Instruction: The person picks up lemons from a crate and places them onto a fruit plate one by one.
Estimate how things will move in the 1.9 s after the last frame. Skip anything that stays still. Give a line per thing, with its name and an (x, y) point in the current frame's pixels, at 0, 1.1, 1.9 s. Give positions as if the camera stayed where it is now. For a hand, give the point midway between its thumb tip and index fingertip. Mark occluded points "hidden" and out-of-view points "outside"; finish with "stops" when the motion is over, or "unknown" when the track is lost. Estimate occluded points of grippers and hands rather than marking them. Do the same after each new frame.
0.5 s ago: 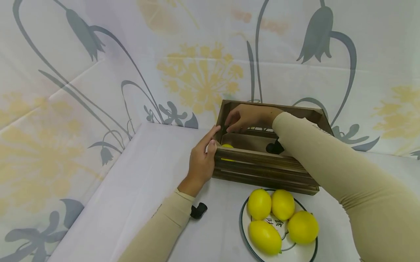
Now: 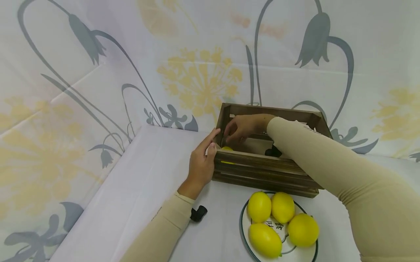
right hand: (228, 140) (226, 149) unknown

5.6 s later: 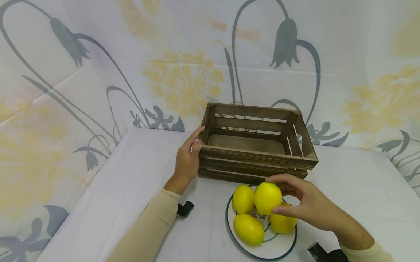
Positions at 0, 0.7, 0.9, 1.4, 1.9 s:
yellow lemon: (268, 199) (266, 208) (265, 210) (263, 212) hidden
right hand: (270, 194) (267, 204) (266, 207) (262, 210) unknown

